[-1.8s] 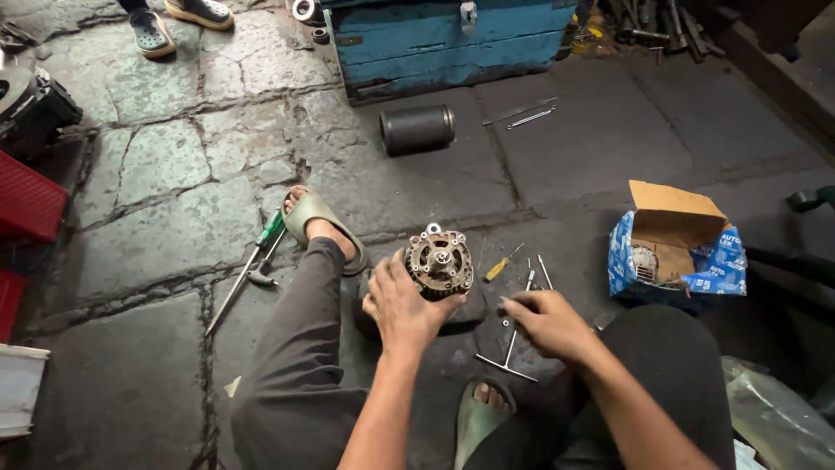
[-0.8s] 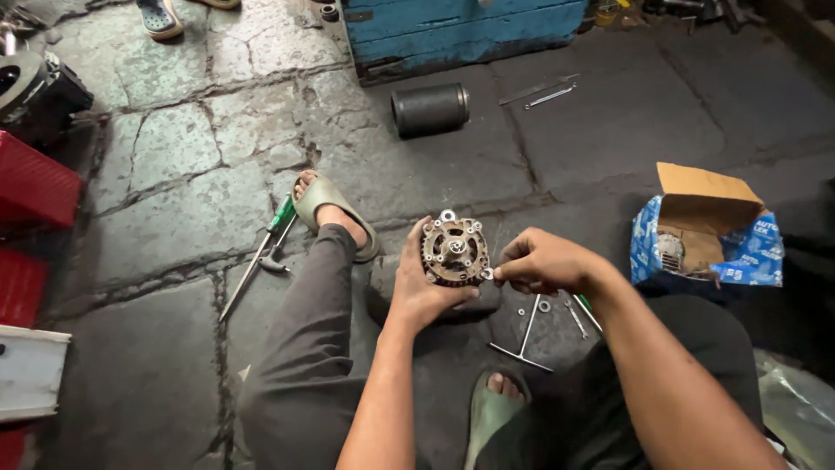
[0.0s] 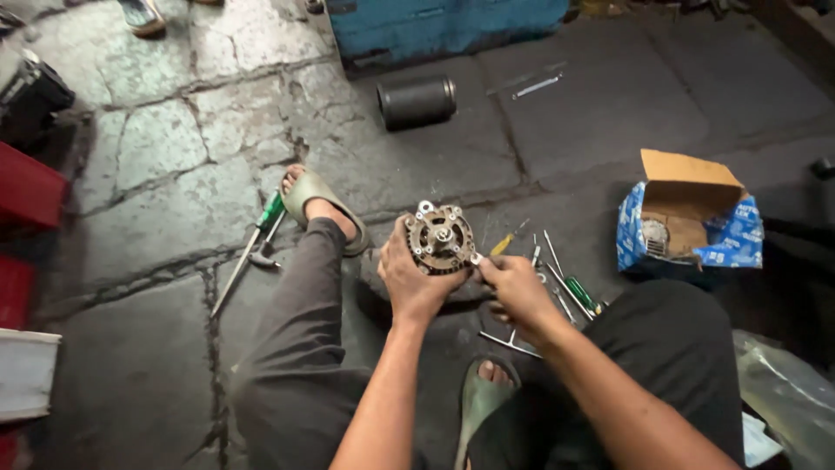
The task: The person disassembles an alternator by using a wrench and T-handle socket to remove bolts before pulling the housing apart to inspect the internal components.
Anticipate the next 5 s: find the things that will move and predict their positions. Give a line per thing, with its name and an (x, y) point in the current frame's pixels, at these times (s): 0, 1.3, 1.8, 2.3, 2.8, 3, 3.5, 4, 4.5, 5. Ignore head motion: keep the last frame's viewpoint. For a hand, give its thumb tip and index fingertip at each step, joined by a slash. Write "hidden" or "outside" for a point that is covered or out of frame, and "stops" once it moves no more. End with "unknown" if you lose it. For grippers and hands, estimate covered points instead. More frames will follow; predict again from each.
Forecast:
metal alternator: (440, 240) (441, 241) (443, 246) (444, 249) (443, 257) (446, 245) (445, 243) (446, 252) (439, 252) (442, 247)
small open-ended wrench: (491, 274) (482, 279) (521, 269) (485, 289) (490, 296) (486, 290) (491, 287) (493, 289) (471, 296) (495, 291)
left hand: (466, 269)/(403, 217) (465, 267)/(405, 216) (454, 288)/(403, 233) (453, 289)/(403, 228) (454, 301)/(417, 220) (462, 285)/(419, 209) (466, 278)/(414, 210) (463, 290)/(417, 214) (462, 276)/(408, 219) (460, 290)/(393, 236)
right hand: (483, 259)/(480, 280) (477, 262)/(472, 277) (511, 255)/(510, 275) (477, 278)/(483, 298) (471, 283)/(482, 300) (470, 275)/(479, 293) (484, 268)/(481, 289) (475, 275)/(486, 293) (470, 271)/(465, 291) (484, 270)/(484, 292)

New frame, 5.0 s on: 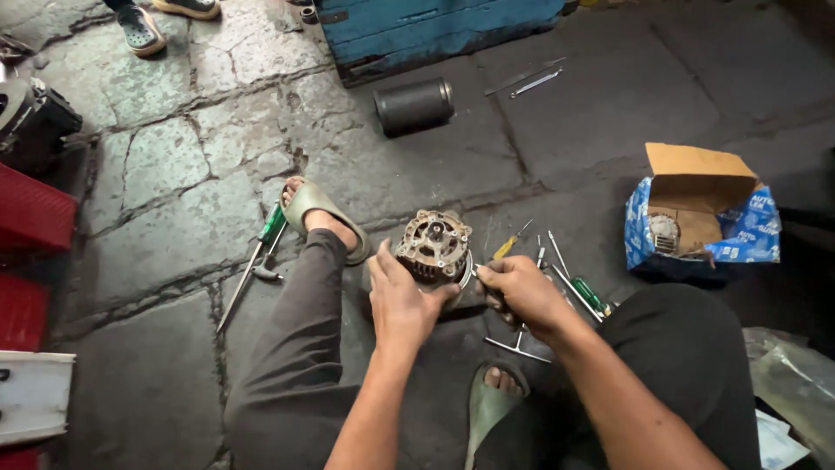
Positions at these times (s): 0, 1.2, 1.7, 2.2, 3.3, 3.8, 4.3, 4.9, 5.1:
small open-ended wrench: (491, 287) (480, 287) (484, 289) (476, 289) (485, 279) (478, 281) (474, 282) (484, 277) (486, 273)
left hand: (456, 288)/(384, 237) (447, 283)/(419, 202) (455, 285)/(405, 210) (456, 270)/(391, 224) (441, 278)/(397, 272) (449, 286)/(394, 227) (451, 282)/(392, 230) (450, 287)/(392, 230) (450, 289)/(395, 232)
right hand: (479, 267)/(479, 289) (451, 264)/(458, 284) (457, 264)/(462, 283) (462, 254)/(463, 276) (474, 259)/(466, 278) (468, 256)/(464, 274) stops

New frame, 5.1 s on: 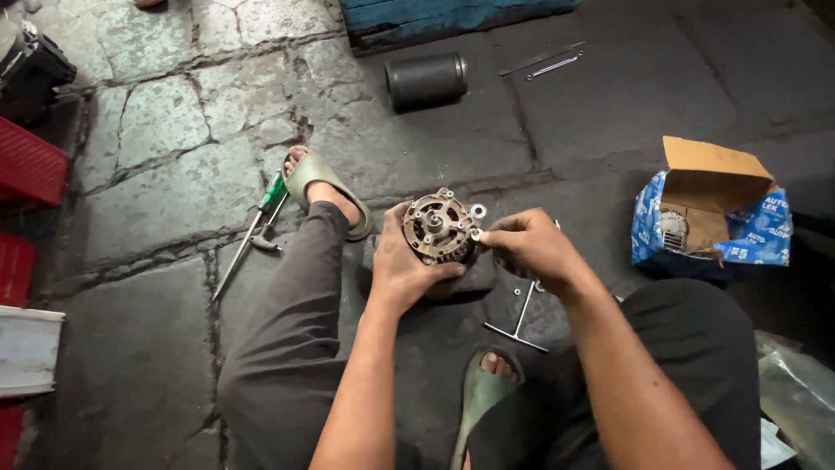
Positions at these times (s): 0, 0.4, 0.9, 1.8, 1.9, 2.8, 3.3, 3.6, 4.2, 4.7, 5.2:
metal alternator: (438, 228) (438, 227) (443, 224) (443, 233) (440, 232) (446, 227) (443, 236) (442, 236) (450, 245) (450, 221) (449, 231)
small open-ended wrench: (501, 255) (497, 253) (520, 254) (486, 275) (482, 276) (527, 263) (532, 262) (512, 271) (487, 295) (486, 284) (476, 301)
left hand: (462, 268)/(410, 204) (464, 265)/(406, 205) (480, 249)/(398, 216) (459, 278)/(418, 186) (460, 275)/(422, 190) (455, 277)/(418, 193) (470, 278)/(401, 221) (453, 287)/(409, 202) (459, 293)/(427, 208) (466, 270)/(424, 186) (468, 274)/(417, 196)
right hand: (485, 237)/(483, 249) (483, 237)/(482, 249) (513, 239)/(507, 252) (469, 265)/(473, 283) (466, 263)/(470, 281) (522, 242)/(519, 266) (523, 256)/(523, 264) (507, 261)/(504, 275) (476, 279)/(479, 298) (474, 258)/(474, 278) (478, 267)/(468, 284)

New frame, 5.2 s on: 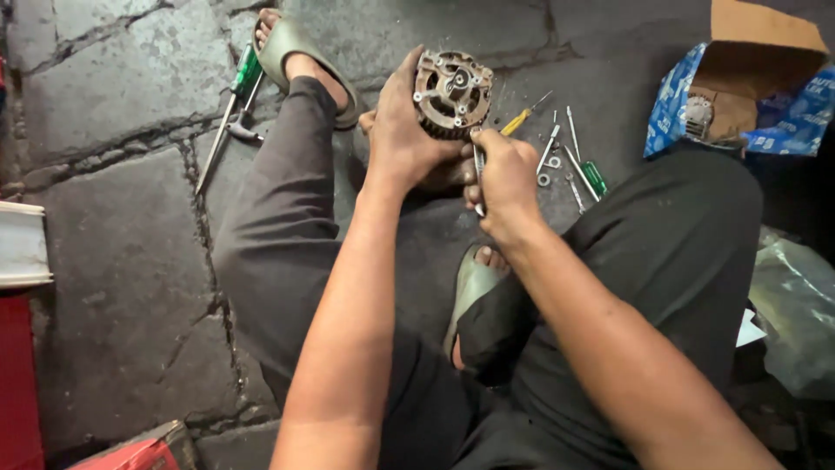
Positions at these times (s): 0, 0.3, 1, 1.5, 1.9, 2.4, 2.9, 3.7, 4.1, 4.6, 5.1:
metal alternator: (451, 94) (450, 94) (446, 91) (442, 84) (442, 87) (445, 86) (451, 93) (439, 67) (446, 82) (417, 114) (430, 41)
small open-ended wrench: (479, 172) (505, 174) (506, 152) (484, 161) (478, 162) (506, 153) (509, 141) (563, 91) hidden hidden hidden
T-handle socket wrench: (547, 150) (547, 150) (547, 150) (547, 150) (547, 150) (547, 150) (547, 150) (547, 150) (534, 166) (483, 171) (655, 9)
left hand: (470, 146)/(415, 48) (466, 159)/(415, 38) (459, 155)/(413, 35) (464, 133)/(407, 35) (466, 132)/(403, 40) (465, 142)/(409, 37) (469, 148)/(414, 46) (443, 131)/(396, 12) (421, 139)/(407, 28) (453, 147)/(379, 74) (412, 82)/(371, 31)
right hand: (482, 133)/(471, 153) (499, 134)/(488, 159) (486, 128)/(487, 149) (479, 124)/(473, 147) (484, 122)/(470, 143) (493, 124)/(491, 145) (493, 125)/(501, 145) (548, 101)/(542, 113) (513, 222)/(519, 206) (499, 189)/(500, 186) (617, 67)/(625, 57)

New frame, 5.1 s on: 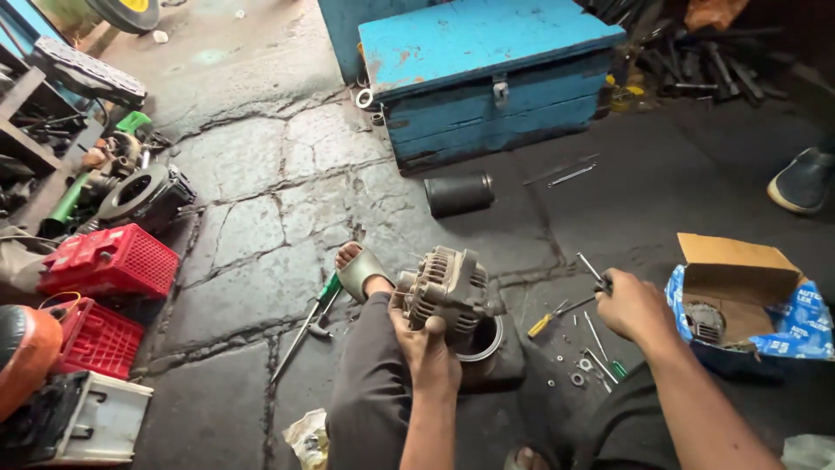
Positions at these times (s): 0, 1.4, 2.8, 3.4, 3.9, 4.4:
metal alternator: (446, 294) (461, 311) (451, 303) (456, 302) (447, 300) (450, 299)
T-handle socket wrench: (599, 277) (485, 294) (439, 332) (346, 319) (399, 270) (405, 253)
left hand: (431, 329)/(407, 281) (473, 351)/(431, 275) (472, 347)/(410, 282) (470, 341)/(430, 278) (474, 339)/(418, 272) (478, 320)/(421, 284)
right hand: (598, 295)/(605, 286) (729, 321)/(736, 312) (734, 370)/(736, 342) (552, 306)/(549, 287) (439, 230)/(433, 229) (417, 212)/(418, 186)

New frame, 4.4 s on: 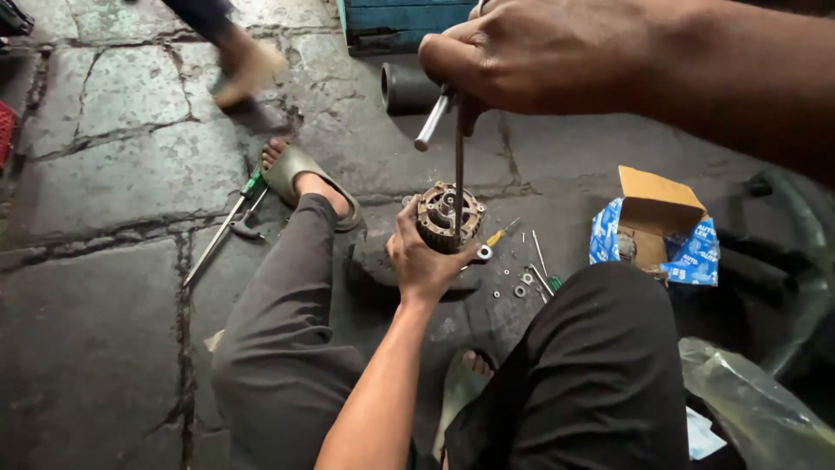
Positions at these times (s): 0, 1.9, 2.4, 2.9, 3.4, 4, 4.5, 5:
metal alternator: (447, 218) (473, 228) (465, 230) (460, 224) (455, 218) (458, 207) stops
T-handle socket wrench: (459, 150) (506, 195) (680, 272) (595, 316) (526, 353) stops
left hand: (477, 242)/(415, 199) (496, 262)/(443, 204) (482, 278)/(427, 205) (484, 243)/(422, 190) (462, 229)/(421, 181) (446, 200)/(423, 179) (382, 173)/(417, 180) (383, 174)/(418, 182)
right hand: (463, 99)/(475, 60) (649, 177)/(657, 181) (701, 315)/(703, 324) (640, 368)/(645, 377) (649, 363)/(656, 373) (484, 256)/(482, 201) (505, 244)/(488, 210) (502, 245)/(488, 210)

